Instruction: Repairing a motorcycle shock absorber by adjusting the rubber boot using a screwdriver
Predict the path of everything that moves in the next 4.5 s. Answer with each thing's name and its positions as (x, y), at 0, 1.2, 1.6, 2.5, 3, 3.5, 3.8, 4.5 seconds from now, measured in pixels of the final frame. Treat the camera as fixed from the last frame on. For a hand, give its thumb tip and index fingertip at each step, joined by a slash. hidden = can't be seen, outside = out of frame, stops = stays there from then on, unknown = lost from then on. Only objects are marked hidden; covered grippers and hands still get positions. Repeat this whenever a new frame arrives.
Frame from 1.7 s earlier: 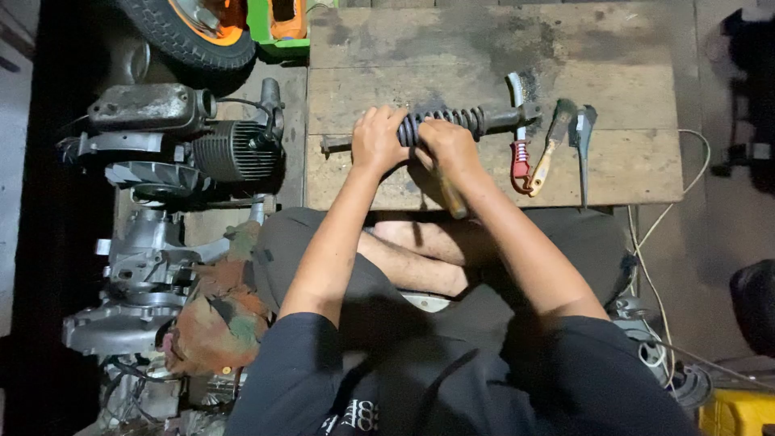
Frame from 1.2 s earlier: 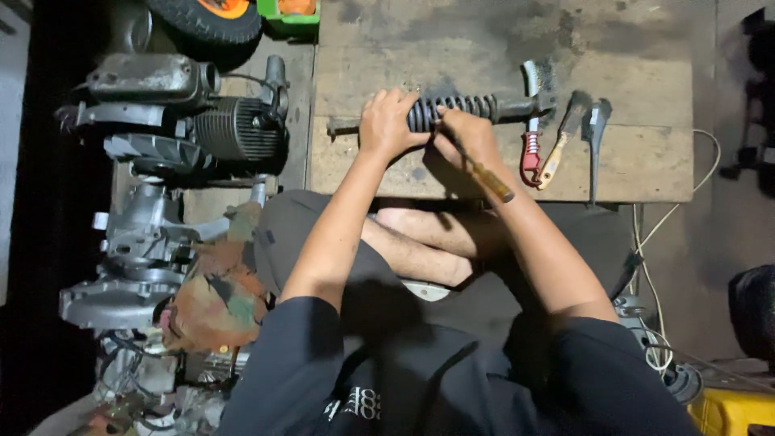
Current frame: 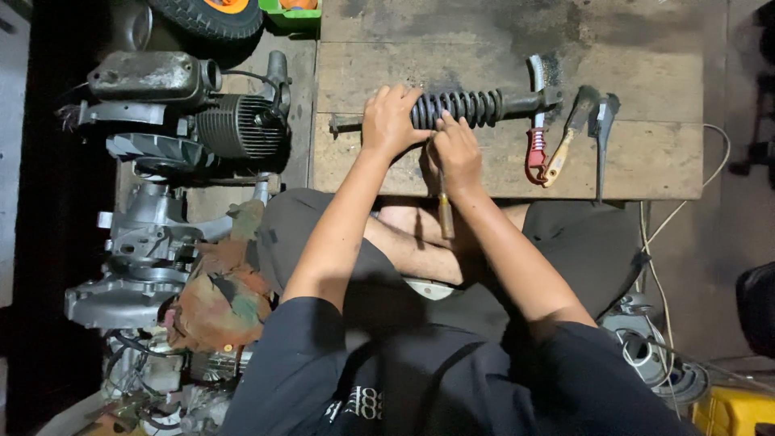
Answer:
amber-handled screwdriver: (442, 194) (451, 163) (451, 162) (454, 162) (448, 162) (454, 164) (460, 163) (452, 139)

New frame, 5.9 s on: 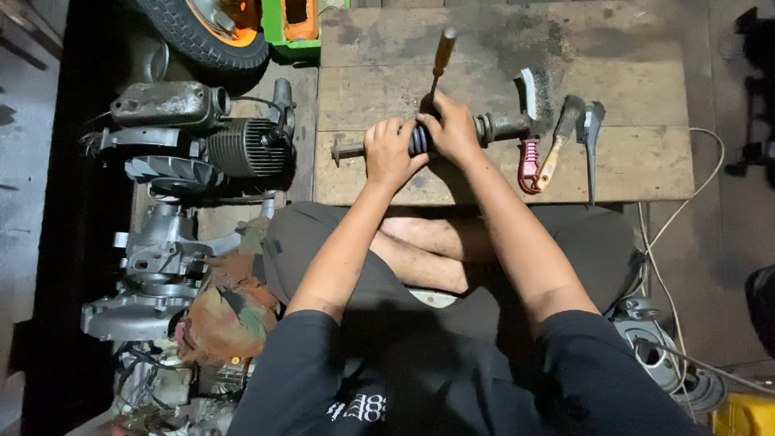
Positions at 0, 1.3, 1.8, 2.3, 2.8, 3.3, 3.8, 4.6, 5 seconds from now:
amber-handled screwdriver: (437, 74) (464, 102) (430, 127) (436, 141) (427, 145) (436, 163) (439, 163) (447, 163) (444, 157)
right hand: (418, 114)/(421, 104) (425, 128)/(431, 126) (423, 140)/(429, 138) (425, 145)/(431, 141) (424, 155)/(430, 147) (435, 159)/(430, 155) (433, 156)/(430, 151) stops

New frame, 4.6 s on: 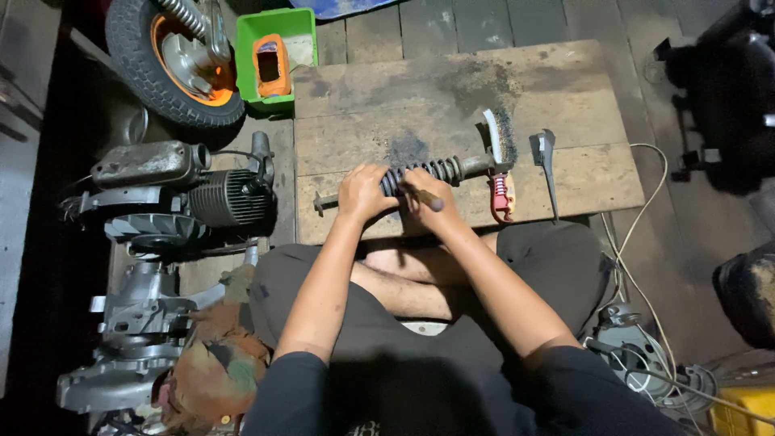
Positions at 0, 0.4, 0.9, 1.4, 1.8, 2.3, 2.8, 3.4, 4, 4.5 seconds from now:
amber-handled screwdriver: (420, 194) (417, 188) (413, 189) (394, 123) (397, 101) (400, 105) (401, 107) (404, 106) (384, 100) (390, 96)
right hand: (405, 189)/(405, 184) (407, 184)/(407, 184) (401, 182)/(402, 181) (393, 165)/(396, 147) (395, 152)/(395, 137) (393, 158)/(397, 152) (390, 157)/(393, 148) (391, 157)/(393, 146) (387, 156)/(395, 139) (389, 155)/(397, 139)

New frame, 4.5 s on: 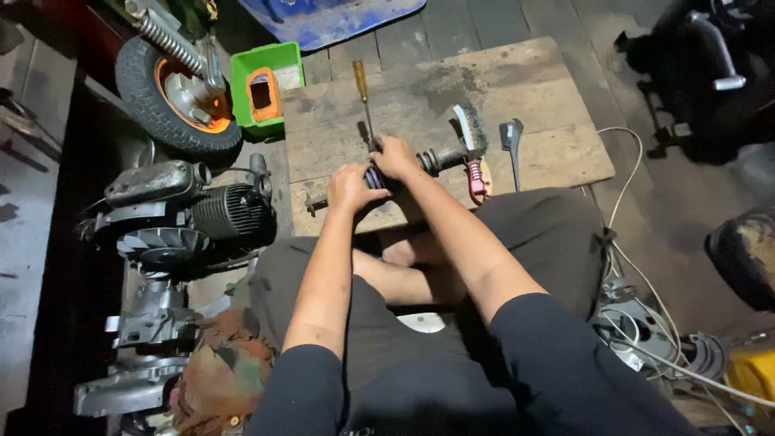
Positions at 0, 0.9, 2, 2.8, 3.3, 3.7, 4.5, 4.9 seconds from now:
amber-handled screwdriver: (364, 102) (368, 103) (367, 96) (363, 102) (373, 97) (368, 100) (380, 101) (378, 124)
left hand: (387, 195)/(371, 168) (387, 193)/(366, 163) (370, 190)/(354, 158) (375, 194)/(358, 159) (383, 193)/(358, 162) (388, 194)/(363, 165) (386, 188)/(368, 163) (382, 188)/(369, 165)

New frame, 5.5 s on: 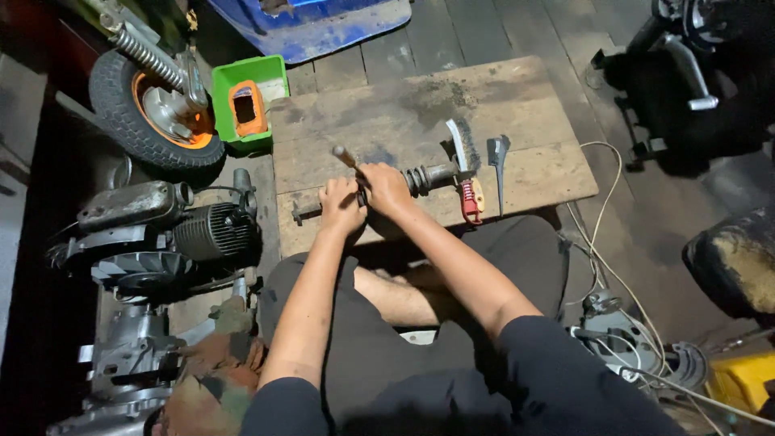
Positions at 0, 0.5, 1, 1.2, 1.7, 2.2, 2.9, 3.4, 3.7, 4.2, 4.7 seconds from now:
amber-handled screwdriver: (352, 165) (358, 176) (361, 161) (356, 163) (355, 174) (361, 185) (354, 151) (357, 157) (353, 153) (342, 136) (351, 131)

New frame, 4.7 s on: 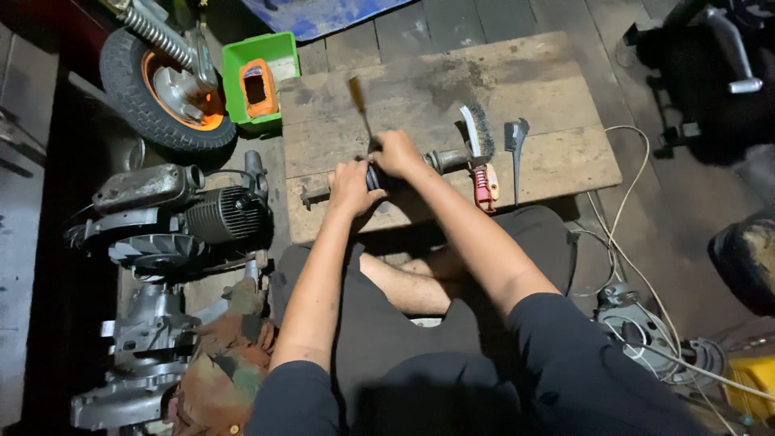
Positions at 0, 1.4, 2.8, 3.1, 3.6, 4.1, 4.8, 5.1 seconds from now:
coil-spring shock absorber: (395, 173) (398, 176) (394, 170) (394, 168) (395, 164) (389, 156) (389, 161) (391, 163)
amber-handled screwdriver: (363, 114) (499, 153) (430, 201) (419, 225) (416, 225) (413, 209) (434, 176) (430, 141)
red-handled wire brush: (477, 159) (514, 134) (483, 138) stops
left hand: (382, 193)/(366, 168) (386, 195)/(365, 167) (373, 150)/(367, 159) (371, 145)/(363, 168) (372, 139)/(363, 160) (364, 144)/(365, 155) stops
right hand: (370, 154)/(374, 146) (515, 145)/(529, 143) (397, 181)/(394, 176) (397, 195)/(393, 189) (396, 192)/(393, 193) (394, 182)/(390, 176) (396, 165)/(394, 164) (387, 152)/(397, 154)

